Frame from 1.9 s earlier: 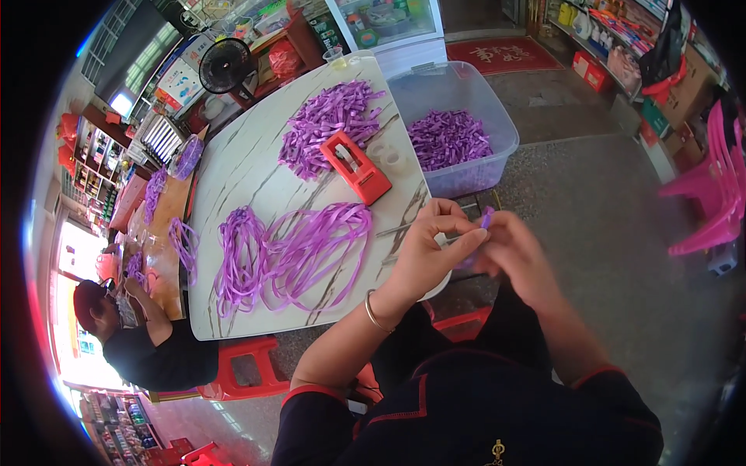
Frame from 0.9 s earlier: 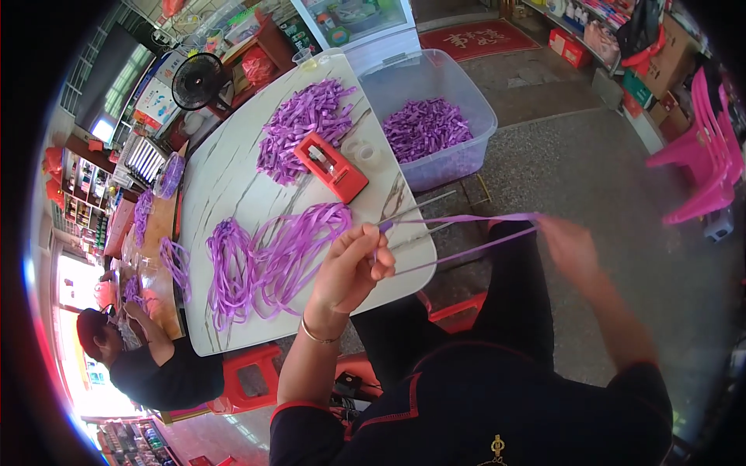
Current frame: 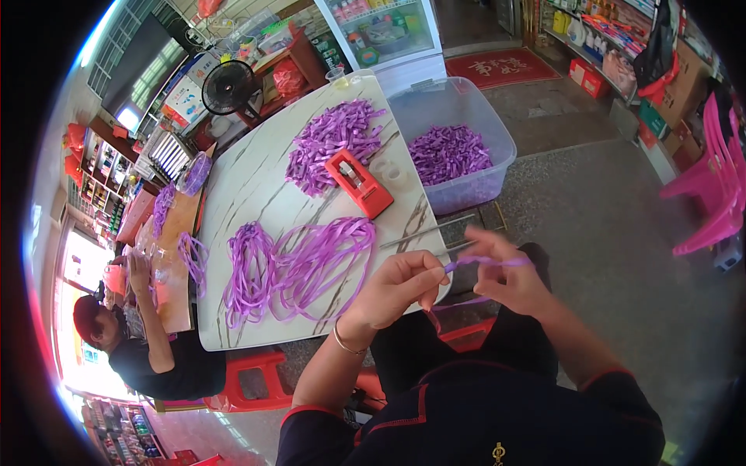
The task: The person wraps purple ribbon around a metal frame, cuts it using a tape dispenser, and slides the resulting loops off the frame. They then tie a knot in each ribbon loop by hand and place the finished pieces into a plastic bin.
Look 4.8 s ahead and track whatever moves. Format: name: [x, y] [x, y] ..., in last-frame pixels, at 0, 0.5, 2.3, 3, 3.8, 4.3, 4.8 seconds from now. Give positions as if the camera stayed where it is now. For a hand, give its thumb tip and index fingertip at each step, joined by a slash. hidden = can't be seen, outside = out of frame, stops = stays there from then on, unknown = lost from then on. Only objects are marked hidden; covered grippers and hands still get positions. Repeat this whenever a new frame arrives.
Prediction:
purple ribbon loop: [478, 264] [452, 301] [426, 264] [444, 271] [501, 268] [460, 297] [456, 301]
left hand: [438, 270]/[442, 281] [445, 296]/[444, 299] [403, 247]/[415, 249] [242, 280]/[244, 275] [260, 288]/[268, 286] [443, 305]/[448, 311] [451, 306]/[454, 309]
right hand: [475, 289]/[472, 244] [457, 297]/[466, 291] [444, 285]/[433, 287] [596, 247]/[594, 257] [633, 215]/[628, 202] [475, 296]/[474, 287] [465, 304]/[464, 297]

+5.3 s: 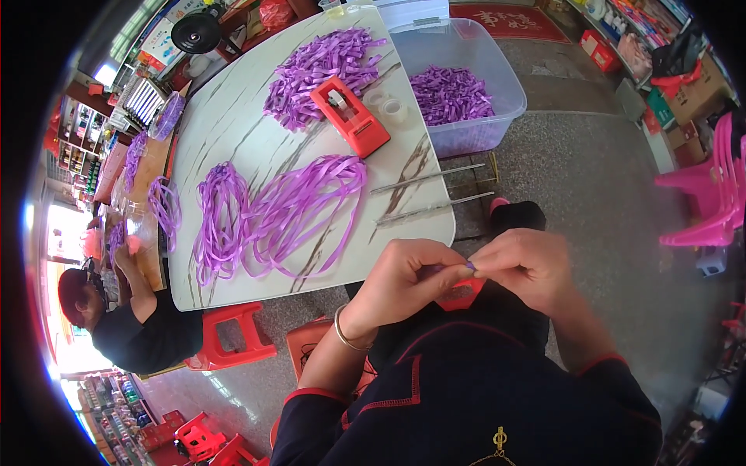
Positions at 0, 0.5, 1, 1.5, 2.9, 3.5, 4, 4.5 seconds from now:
purple ribbon loop: [470, 266] [481, 263] [496, 249] [498, 177] [484, 257] [490, 262] [481, 132] [454, 157]
left hand: [461, 272]/[463, 274] [473, 268]/[473, 275] [489, 240]/[481, 249] [445, 159]/[443, 154] [455, 158]/[447, 154] [455, 159]/[447, 157] [459, 171]/[453, 172] [452, 165]/[448, 165]
right hand: [478, 272]/[480, 267] [490, 265]/[485, 251] [513, 244]/[508, 264] [502, 174]/[494, 183] [502, 347]/[497, 342] [510, 369]/[502, 355] [504, 80]/[471, 76] [436, 108]/[429, 116]

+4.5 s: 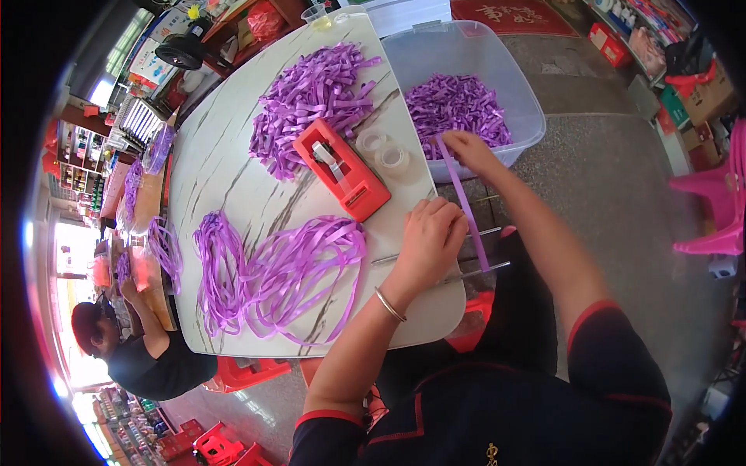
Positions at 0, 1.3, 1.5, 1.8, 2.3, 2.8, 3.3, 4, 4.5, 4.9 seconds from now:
purple ribbon loop: [464, 204] [475, 229] [472, 223] [479, 246] [477, 242] [477, 244] [478, 247] [481, 263] [480, 264] [481, 288]
left hand: [463, 224]/[458, 223] [461, 225]/[454, 217] [456, 220]/[449, 213] [468, 232]/[465, 222] [474, 245]/[464, 227] [475, 247]/[466, 231] [464, 278]/[483, 278] [473, 297]/[483, 285] [472, 300]/[485, 283] [474, 298]/[489, 280]
right hand: [442, 140]/[435, 147] [482, 192]/[464, 197] [466, 174]/[452, 184] [466, 202]/[462, 215] [481, 264]/[481, 266] [481, 263]/[477, 262] [483, 265]/[480, 269] [349, 166]/[361, 165] [351, 181]/[358, 183] [375, 199]/[385, 193]

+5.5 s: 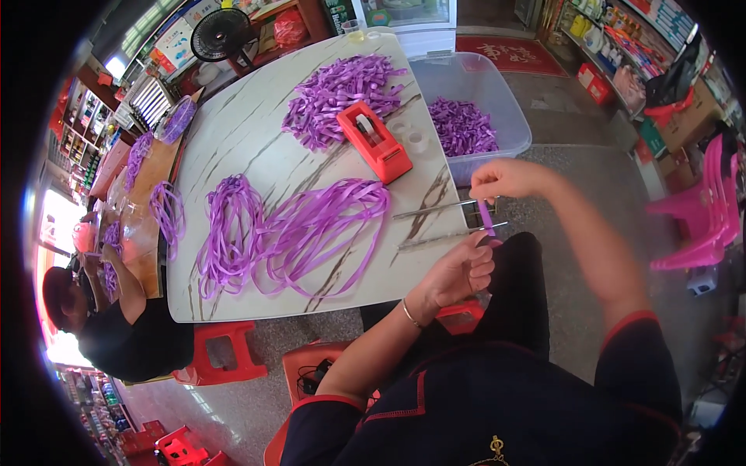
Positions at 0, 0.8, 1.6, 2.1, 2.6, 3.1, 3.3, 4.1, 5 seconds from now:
right hand: [473, 194]/[481, 198] [484, 217]/[494, 207] [481, 210]/[475, 215] [477, 214]/[473, 218] [498, 199]/[486, 216] [475, 218]/[467, 225] [477, 215]/[468, 223] [486, 210]/[495, 217] [482, 209]/[468, 213]

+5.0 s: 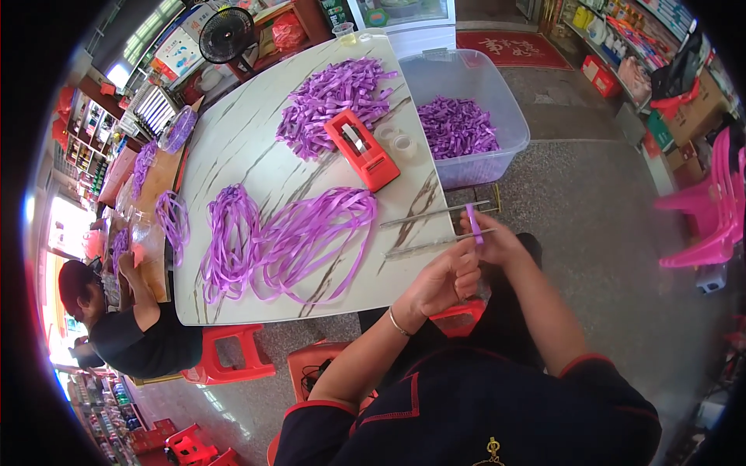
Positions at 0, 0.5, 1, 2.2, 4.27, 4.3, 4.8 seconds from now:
purple ribbon loop: [474, 224] [518, 220] [495, 244] hidden hidden hidden hidden
purple ribbon loop: hidden hidden hidden hidden [492, 196] [492, 191] [566, 227]
bunch of long purple ribbons: [317, 238] [317, 238] [317, 238] [317, 238] [312, 224] [313, 222] [295, 206]
left hand: [469, 259]/[484, 243] [474, 259]/[492, 242] [475, 250]/[482, 234] [325, 117]/[320, 111] [361, 246]/[363, 215] [359, 245]/[361, 214] [317, 219]/[312, 198]
right hand: [476, 212]/[462, 217] [513, 208]/[502, 220] [498, 242]/[486, 255] [423, 279]/[417, 268] [568, 169]/[554, 162] [580, 166]/[567, 157] [568, 228]/[568, 227]

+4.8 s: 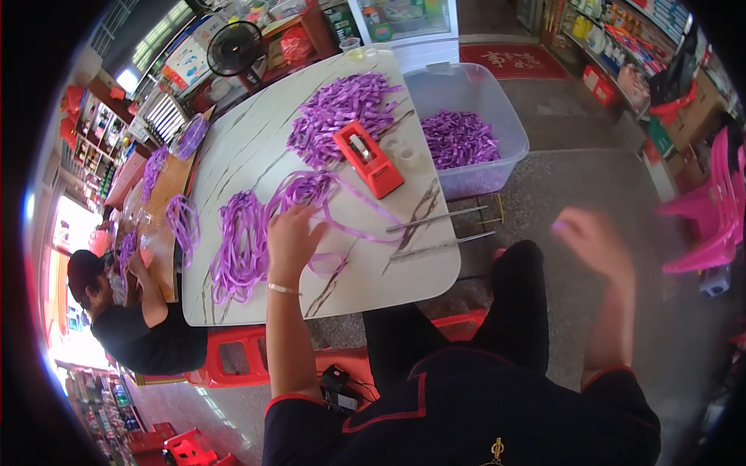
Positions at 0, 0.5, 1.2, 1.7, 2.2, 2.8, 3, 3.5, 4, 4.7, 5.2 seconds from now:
purple ribbon loop: [559, 227] [492, 289] [498, 273] [503, 277] [501, 275] [497, 244] [478, 245] [499, 249] [517, 258] [479, 297] [490, 278]
left hand: [326, 222]/[321, 203] [483, 276]/[484, 292] [479, 287]/[487, 271] [483, 276]/[489, 270] [499, 269]/[500, 276] [488, 235]/[491, 239] [457, 208]/[464, 212] [434, 224]/[438, 234] [439, 270]/[438, 279] [470, 290]/[466, 297] [471, 261]/[476, 264]
right hand: [561, 228]/[562, 228] [501, 282]/[499, 275] [514, 268]/[508, 256] [513, 260]/[513, 261] [509, 253]/[509, 267] [496, 271]/[488, 275] [494, 304]/[489, 304] [566, 286]/[564, 278] [579, 257]/[585, 235] [490, 292]/[485, 303] [517, 275]/[516, 283]

